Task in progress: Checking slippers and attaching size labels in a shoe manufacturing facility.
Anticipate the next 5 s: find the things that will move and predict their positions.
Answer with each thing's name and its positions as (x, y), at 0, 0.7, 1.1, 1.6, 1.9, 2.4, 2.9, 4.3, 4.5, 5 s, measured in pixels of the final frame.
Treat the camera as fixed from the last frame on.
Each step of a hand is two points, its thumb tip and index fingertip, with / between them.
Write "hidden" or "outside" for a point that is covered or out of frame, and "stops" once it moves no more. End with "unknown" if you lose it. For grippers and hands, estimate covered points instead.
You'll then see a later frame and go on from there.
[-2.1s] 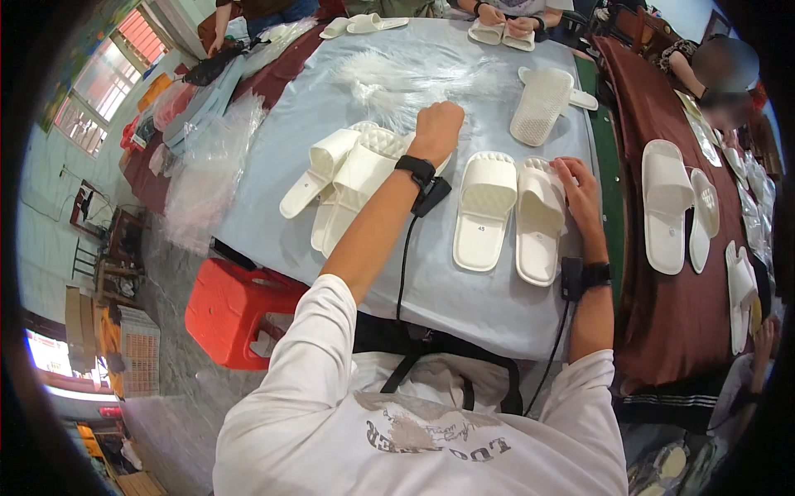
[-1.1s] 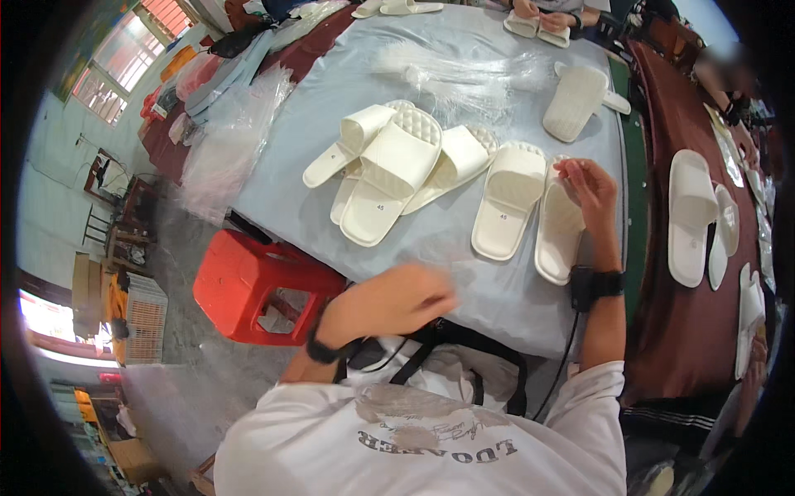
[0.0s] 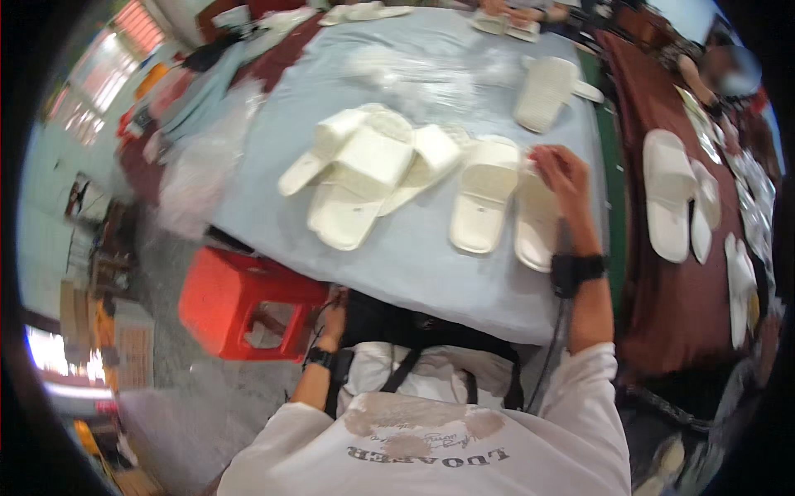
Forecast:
white slide slipper: (361, 180) (361, 180) (361, 180) (361, 180) (361, 180) (389, 163) (346, 167) (273, 182) stops
white slide slipper: (430, 159) (430, 159) (430, 159) (430, 159) (430, 159) (430, 159) (400, 155) (328, 148) stops
white slide slipper: (320, 149) (320, 149) (320, 149) (320, 149) (320, 149) (320, 149) (290, 157) (249, 155) stops
white slide slipper: hidden hidden hidden hidden hidden hidden (314, 158) (298, 122) stops
thin clear plastic tie: hidden hidden hidden hidden hidden (535, 157) (536, 157) (537, 157) (542, 156) (557, 162)
left hand: (344, 297)/(346, 292) (329, 293)/(337, 283) (322, 292)/(327, 281) (325, 293)/(328, 279) (326, 334)/(322, 338) (407, 200)/(385, 126) (364, 192)/(338, 139) (396, 130)/(384, 108) (444, 116)/(430, 102) (447, 124)/(455, 109)
right hand: (542, 152)/(534, 151) (534, 147)/(526, 149) (532, 146)/(523, 146) (531, 148)/(524, 147) (540, 152)/(530, 153) (546, 152)/(538, 152) (545, 151)/(537, 151) (550, 153)/(541, 151) (560, 147)/(548, 146) (580, 149)/(570, 135)

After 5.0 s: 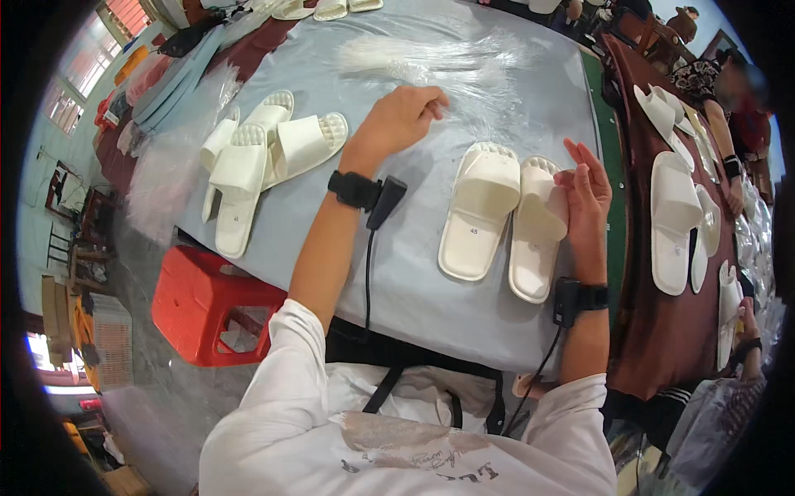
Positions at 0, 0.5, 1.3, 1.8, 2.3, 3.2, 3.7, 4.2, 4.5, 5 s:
thin clear plastic tie: (559, 177) (554, 177) (575, 176) (593, 211) (585, 208) (593, 194) (593, 208) (593, 206) (586, 203) (554, 211)
left hand: (437, 125)/(447, 108) (471, 122)/(473, 95) (479, 134)/(489, 104) (486, 141)/(495, 126) (457, 158)/(471, 137) (453, 105)/(451, 98) (459, 128)/(460, 131) (434, 109)/(408, 92) (438, 120)/(406, 95) (495, 131)/(506, 172)
right hand: (586, 166)/(575, 149) (575, 175)/(564, 171) (621, 183)/(603, 173) (630, 185)/(615, 178) (615, 172)/(598, 170) (621, 178)/(611, 182) (632, 183)/(632, 181) (632, 186)/(633, 178) (628, 189)/(628, 181) (587, 201)/(576, 207)

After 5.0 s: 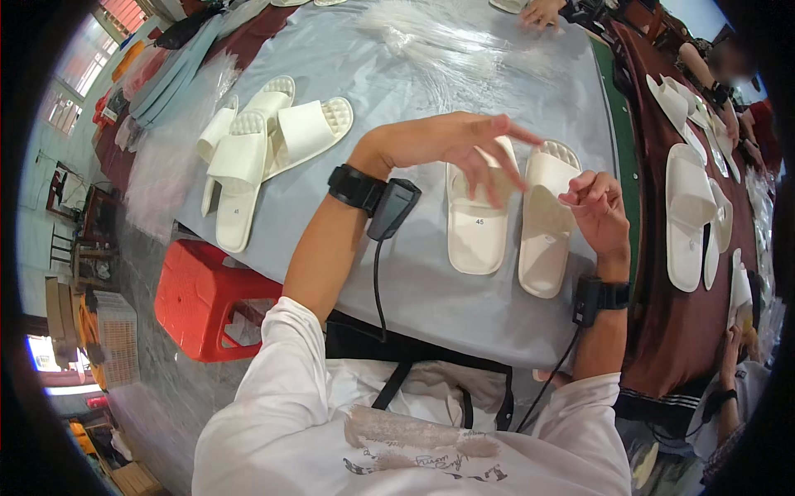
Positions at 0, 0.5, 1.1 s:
thin clear plastic tie: (571, 202) (608, 206) (603, 186)
thin clear plastic tie: (497, 128) (462, 141) (435, 84)
left hand: (514, 116)/(522, 161) (480, 131)/(493, 151) (430, 83)/(459, 85)
right hand: (605, 193)/(594, 198) (636, 191)/(643, 195) (627, 167)/(624, 164)

